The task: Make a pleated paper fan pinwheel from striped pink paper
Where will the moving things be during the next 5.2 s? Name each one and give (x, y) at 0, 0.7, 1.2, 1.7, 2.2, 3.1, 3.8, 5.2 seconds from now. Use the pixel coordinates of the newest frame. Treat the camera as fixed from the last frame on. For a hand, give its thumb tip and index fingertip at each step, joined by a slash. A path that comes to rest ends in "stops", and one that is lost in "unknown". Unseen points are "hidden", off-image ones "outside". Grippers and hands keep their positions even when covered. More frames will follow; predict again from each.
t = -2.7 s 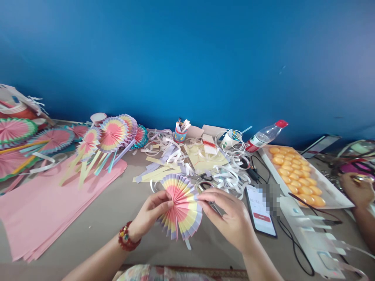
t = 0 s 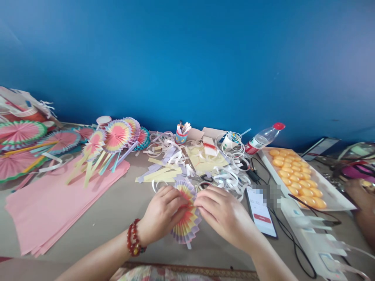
striped pleated paper fan: (186, 211) (185, 219) (184, 221) (183, 215) (183, 212) (176, 202) (173, 213) (176, 204)
left hand: (185, 205)/(188, 205) (188, 206)/(189, 211) (187, 207)/(186, 211) (180, 207)/(181, 210) (174, 203)/(178, 204) (174, 199)/(172, 195) (175, 210)/(176, 199) (173, 200)/(175, 196)
right hand: (202, 204)/(195, 209) (202, 202)/(194, 203) (196, 208)/(193, 209) (199, 205)/(197, 211) (202, 202)/(200, 208) (202, 194)/(197, 178) (192, 197)/(188, 184) (192, 208)/(191, 187)

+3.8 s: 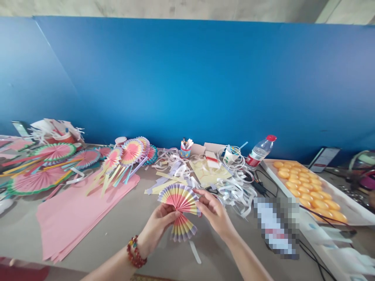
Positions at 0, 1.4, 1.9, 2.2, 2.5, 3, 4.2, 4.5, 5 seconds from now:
striped pleated paper fan: (179, 209) (182, 201) (182, 201) (179, 205) (169, 199) stops
white double-sided tape roll: hidden (215, 201) (215, 201) (215, 201) (212, 201) (203, 198) (191, 193) stops
left hand: (182, 211)/(182, 204) (179, 205)/(182, 203) (172, 203)/(172, 200) (163, 207)/(162, 204) (161, 211)/(155, 196) (191, 205)/(193, 197) (198, 208)/(198, 212) (198, 208)/(198, 209) (200, 210)/(198, 209)
right hand: (196, 201)/(192, 191) (197, 211)/(195, 193) (194, 212)/(193, 196) (205, 215)/(202, 204) (220, 213)/(214, 214) (213, 213)/(213, 212) (207, 204)/(203, 204) (205, 204)/(201, 201) (205, 204)/(203, 202)

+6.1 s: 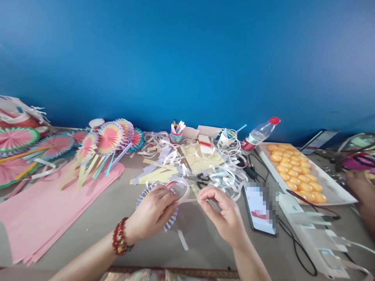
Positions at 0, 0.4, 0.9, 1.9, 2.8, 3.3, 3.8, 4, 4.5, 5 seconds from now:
striped pleated paper fan: (154, 199) (154, 199) (154, 199) (154, 199) (170, 194) (172, 217) (169, 230) stops
white double-sided tape roll: (177, 191) (174, 192) (170, 189) (137, 184) stops
strip of white tape: (189, 201) (188, 203) (186, 202) (192, 189) (200, 182) (180, 245) (186, 218) (188, 222) (187, 224) (185, 221)
left hand: (177, 204)/(179, 204) (172, 201)/(177, 204) (166, 197)/(171, 204) (158, 208)/(168, 184) (169, 200)/(174, 175) (181, 210)/(184, 196) (177, 240)/(185, 199) (176, 239)/(185, 201) (177, 239)/(186, 204) (176, 239)/(187, 205)
right hand: (202, 200)/(202, 203) (204, 203)/(204, 207) (197, 205)/(199, 210) (201, 212)/(199, 198) (208, 209)/(208, 197) (199, 236)/(205, 239) (198, 212)/(205, 215) (200, 213)/(206, 216) (195, 216)/(201, 214) (193, 211)/(199, 210)

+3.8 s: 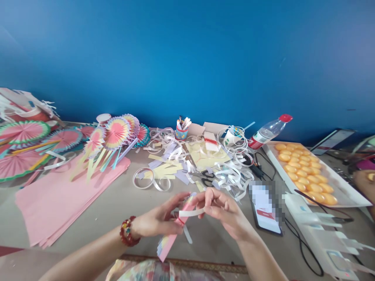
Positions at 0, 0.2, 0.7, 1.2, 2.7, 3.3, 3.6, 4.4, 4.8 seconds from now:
right hand: (205, 207)/(212, 210) (207, 208)/(213, 211) (201, 210)/(207, 210) (200, 206)/(205, 206) (196, 204)/(204, 205) (198, 202)/(204, 205) (197, 202)/(202, 204) (196, 202)/(201, 203) (194, 203)/(199, 200)

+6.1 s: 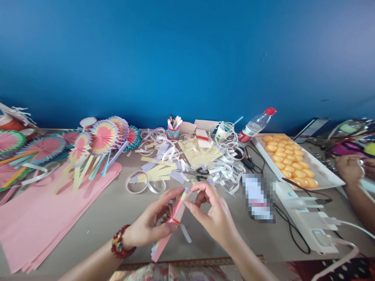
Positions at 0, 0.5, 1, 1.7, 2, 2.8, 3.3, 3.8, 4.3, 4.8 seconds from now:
striped pleated paper fan: (172, 222) (172, 224) (173, 220) (166, 235) (166, 237) (146, 227) (142, 237) stops
white double-sided tape roll: (137, 183) (137, 183) (137, 183) (137, 183) (137, 183) (137, 183) (138, 179) (169, 195) (180, 193) (183, 191)
left hand: (176, 225)/(182, 191) (177, 230)/(184, 194) (178, 224)/(184, 193) (179, 225)/(184, 195) (178, 229)/(185, 197) (153, 223)/(161, 199) (138, 189)/(141, 190) (162, 198)/(161, 201) (172, 200)/(174, 205) (177, 204)/(184, 209)
right hand: (189, 202)/(192, 193) (193, 192)/(195, 188) (204, 198)/(197, 181) (180, 214)/(203, 174) (196, 194)/(202, 171) (176, 191)/(172, 191) (181, 189)/(177, 190) (183, 190)/(174, 182) (189, 186)/(186, 184) (182, 192)/(178, 193)

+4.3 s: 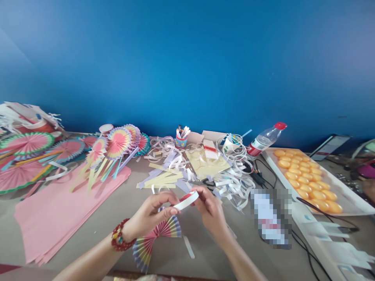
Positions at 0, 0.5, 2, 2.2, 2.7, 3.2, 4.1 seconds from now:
white double-sided tape roll: (185, 201) (188, 200) (190, 208) (186, 205) (181, 201) (177, 198) (143, 177)
strip of white tape: hidden hidden hidden hidden hidden (189, 206) (215, 200)
left hand: (177, 208)/(179, 213) (182, 212)/(189, 219) (186, 225)/(189, 226) (182, 216)/(181, 222) (182, 215)/(183, 217) (174, 204)/(177, 210) (141, 181)/(145, 184)
right hand: (195, 195)/(191, 193) (187, 201)/(183, 202) (188, 203)/(190, 218) (200, 202)/(197, 203) (196, 206)/(198, 209) (202, 206)/(204, 199) (222, 210)/(228, 215)

